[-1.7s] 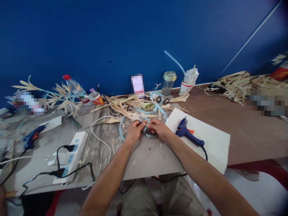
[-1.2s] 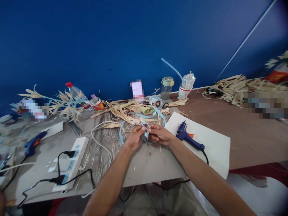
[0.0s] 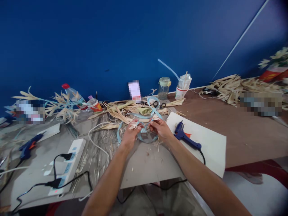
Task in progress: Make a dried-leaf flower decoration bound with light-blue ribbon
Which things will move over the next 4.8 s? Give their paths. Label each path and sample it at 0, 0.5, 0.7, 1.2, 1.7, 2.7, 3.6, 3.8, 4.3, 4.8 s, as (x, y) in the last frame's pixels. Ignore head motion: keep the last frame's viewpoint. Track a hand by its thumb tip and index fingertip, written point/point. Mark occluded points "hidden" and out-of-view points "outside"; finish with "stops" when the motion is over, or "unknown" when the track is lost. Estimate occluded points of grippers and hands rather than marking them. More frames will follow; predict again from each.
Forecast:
dried-leaf flower on a thin stem: (140, 124) (143, 127) (143, 128) (143, 129) (146, 128) (145, 129) (146, 126) (148, 127) (147, 127) (147, 129)
light-blue ribbon: (145, 133) (146, 136) (146, 137) (145, 141) (146, 143) (146, 144) (146, 141) (146, 142) stops
left hand: (142, 127)/(140, 122) (147, 130)/(146, 130) (148, 132)/(147, 132) (149, 133)/(145, 134) (146, 131)/(143, 132) (148, 132)/(146, 132) (148, 133)/(146, 134) (149, 134)/(146, 135) (149, 137)/(147, 135) (149, 135)/(147, 135)
right hand: (149, 122)/(150, 123) (148, 124)/(149, 124) (148, 125)/(148, 125) (145, 127)/(146, 128) (145, 126)/(147, 128) (143, 128)/(147, 132) (146, 126)/(147, 129) (145, 127)/(147, 130) stops

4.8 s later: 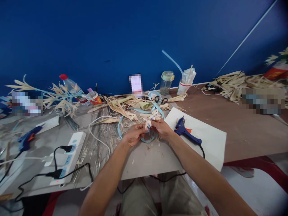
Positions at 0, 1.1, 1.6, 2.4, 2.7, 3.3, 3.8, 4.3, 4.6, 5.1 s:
dried-leaf flower on a thin stem: (148, 123) (144, 124) (143, 123) (141, 122) (137, 122) (141, 122) (138, 122) (134, 122) stops
light-blue ribbon: (147, 137) (147, 135) (146, 135) (144, 134) (142, 133) (142, 135) (141, 137) (140, 136) stops
left hand: (150, 129)/(148, 129) (149, 128)/(146, 128) (149, 128)/(145, 128) (146, 124)/(142, 124) (142, 121)/(138, 122) (145, 125)/(143, 121) (143, 126)/(140, 121) (141, 123)/(138, 121) (140, 122)/(136, 121) (140, 125)/(137, 121)
right hand: (148, 122)/(149, 126) (146, 123)/(145, 121) (146, 123)/(146, 125) (144, 124)/(144, 121) (143, 124)/(144, 123) (143, 126)/(148, 128) (142, 126)/(147, 129) (146, 120)/(145, 124) (160, 120)/(157, 116) (187, 137)/(192, 127)

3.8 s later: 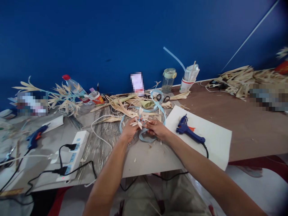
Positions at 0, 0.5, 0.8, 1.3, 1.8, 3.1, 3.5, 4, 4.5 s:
blue hot glue gun: (186, 129) (186, 129) (186, 129) (185, 128) (186, 126) (159, 130) (159, 132) (159, 130) (158, 132)
right hand: (143, 125)/(149, 127) (147, 119)/(146, 122) (161, 118)/(159, 114) (190, 136)/(195, 125) (190, 131)/(189, 125) (159, 134)/(160, 137) (159, 136)/(161, 139) stops

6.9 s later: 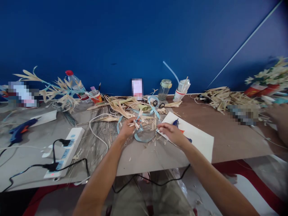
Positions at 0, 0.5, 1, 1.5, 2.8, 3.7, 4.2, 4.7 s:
dried-leaf flower on a thin stem: (136, 121) (132, 118) (131, 118) (132, 119) (134, 120) (137, 119) stops
left hand: (142, 124)/(140, 121) (137, 118)/(134, 117) (136, 118)/(134, 117) (138, 120)/(136, 118) (138, 124)/(136, 124) (139, 123)/(138, 121) (140, 123)/(138, 123) (141, 124)/(139, 124)
right hand: (161, 129)/(158, 128) (142, 123)/(141, 123) (143, 125)/(141, 124) (137, 126)/(140, 128) (138, 127)/(140, 128) (137, 124)/(140, 126) (139, 125)/(140, 126) unknown

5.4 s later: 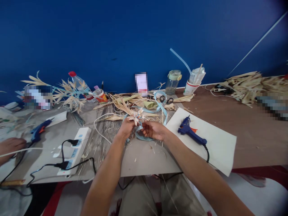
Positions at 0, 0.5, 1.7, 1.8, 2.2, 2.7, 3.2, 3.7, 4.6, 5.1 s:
right hand: (143, 121)/(142, 125) (142, 124)/(143, 124) (144, 119)/(144, 123) (144, 118)/(145, 122) (140, 122)/(144, 126) (149, 116)/(148, 118) (166, 108)/(167, 109) (158, 109)/(160, 117) (141, 123)/(144, 125) (141, 124)/(146, 126)

